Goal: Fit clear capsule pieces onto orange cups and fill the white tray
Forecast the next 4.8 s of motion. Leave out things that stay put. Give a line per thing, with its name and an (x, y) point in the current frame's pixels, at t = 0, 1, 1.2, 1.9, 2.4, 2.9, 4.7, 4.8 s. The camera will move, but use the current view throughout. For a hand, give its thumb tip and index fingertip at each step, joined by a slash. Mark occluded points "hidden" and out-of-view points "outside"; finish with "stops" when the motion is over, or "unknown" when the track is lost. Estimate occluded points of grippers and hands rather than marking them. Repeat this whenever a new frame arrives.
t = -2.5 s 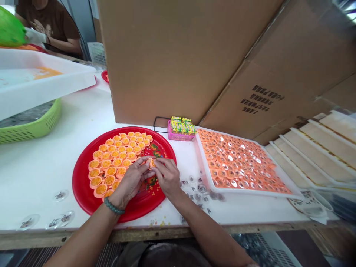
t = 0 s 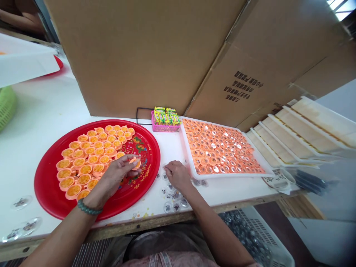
orange cup: (135, 163) (137, 164) (137, 164) (138, 164) (138, 164) (139, 165) (211, 171) hidden
clear capsule piece: hidden (155, 166) (152, 166) (147, 163) (141, 164) (139, 164) (211, 171) hidden
left hand: (140, 161)/(138, 158) (142, 164)/(140, 158) (141, 167)/(141, 157) (144, 170)/(144, 157) (143, 170)/(142, 159) (144, 169)/(146, 159) (130, 155)/(127, 148) (119, 151)/(117, 144)
right hand: (166, 168)/(164, 170) (156, 164)/(157, 157) (154, 163)/(154, 156) (148, 163)/(147, 159) (143, 166)/(144, 163) (139, 163)/(142, 162) (204, 166)/(204, 167) (198, 164)/(198, 162)

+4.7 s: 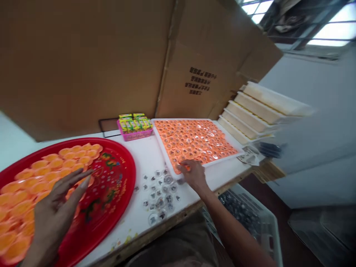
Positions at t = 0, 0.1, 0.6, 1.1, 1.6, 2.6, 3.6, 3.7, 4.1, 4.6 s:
orange cup: (88, 180) (88, 180) (88, 180) (107, 177) (108, 184) (108, 184) (110, 186) stops
clear capsule piece: hidden hidden hidden hidden hidden (122, 188) (111, 191) (110, 189) (112, 186) (102, 186)
left hand: (83, 180)/(82, 173) (66, 180)/(66, 172) (18, 185)/(29, 178) (88, 181)/(96, 172) (99, 183)/(103, 179) (99, 183)/(103, 181) (98, 183)/(106, 178) (98, 184)/(106, 179) (99, 183)/(107, 179) (98, 182)/(109, 177)
right hand: (179, 165)/(180, 165) (171, 165)/(172, 163) (81, 185)/(78, 178) (94, 186)/(93, 179) (146, 178)/(143, 175) (123, 186)/(122, 177) (112, 187)/(113, 182) (113, 187)/(112, 180) (116, 183)/(117, 177) (107, 183)/(108, 178)

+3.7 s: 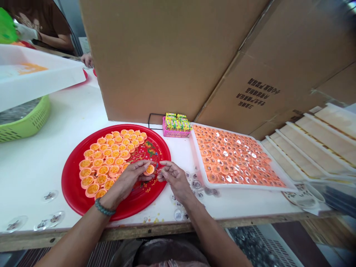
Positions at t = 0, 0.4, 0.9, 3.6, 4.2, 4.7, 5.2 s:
orange cup: (127, 167) (127, 167) (127, 167) (127, 167) (130, 170) (149, 167) (149, 170)
clear capsule piece: (159, 173) (160, 171) (153, 168) hidden hidden hidden hidden
right hand: (163, 172)/(161, 166) (164, 170)/(164, 165) (157, 167)/(156, 163) (225, 155)/(222, 152) (133, 173)/(126, 170) (148, 170)/(150, 165) (175, 187)/(173, 182)

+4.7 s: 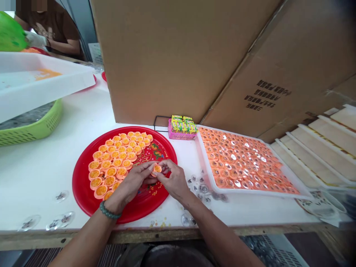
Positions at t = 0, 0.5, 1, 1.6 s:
clear capsule piece: hidden (181, 189) (182, 183) (173, 175)
left hand: (155, 166)/(157, 163) (160, 171)/(160, 169) stops
right hand: (156, 172)/(157, 168) (182, 191)/(180, 186) (185, 185)/(182, 179) (177, 175)/(174, 168)

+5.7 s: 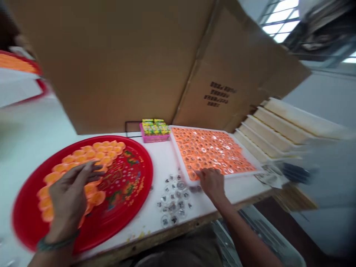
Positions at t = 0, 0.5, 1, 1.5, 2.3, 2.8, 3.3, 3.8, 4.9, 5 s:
orange cup: hidden hidden (108, 165) (115, 167) (115, 175) (122, 179) (122, 181) (123, 180) (125, 180) (126, 181)
left hand: (94, 166)/(94, 164) (64, 164)/(68, 163) (68, 163)/(73, 163) (86, 164)/(88, 164) (116, 173)/(117, 171) (120, 172)/(124, 176) (117, 169)/(119, 181) (127, 178)/(125, 172) (127, 179)/(128, 176) (127, 178)/(129, 175)
right hand: (199, 171)/(202, 176) (124, 161)/(119, 160) (111, 169)/(112, 166) (112, 170)/(111, 165) (134, 172)/(128, 172) (122, 172)/(123, 175) (123, 170)/(126, 179) (132, 172)/(124, 175) (153, 191)/(148, 188) (151, 191)/(146, 187)

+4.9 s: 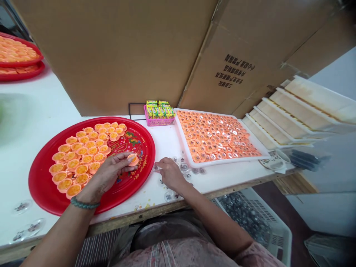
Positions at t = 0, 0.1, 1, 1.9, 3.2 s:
orange cup: (132, 159) (134, 160) (132, 160) (131, 156) (131, 151)
clear capsule piece: (156, 168) (156, 169) (150, 164) (139, 154) (132, 150)
left hand: (134, 158)/(135, 155) (135, 158)/(136, 155) (134, 158)/(136, 156) (131, 153)/(135, 150) (130, 151)/(133, 145)
right hand: (159, 170)/(154, 168) (158, 171)/(153, 167) (152, 166)/(150, 160) (140, 153)/(138, 148) (133, 145)/(138, 149)

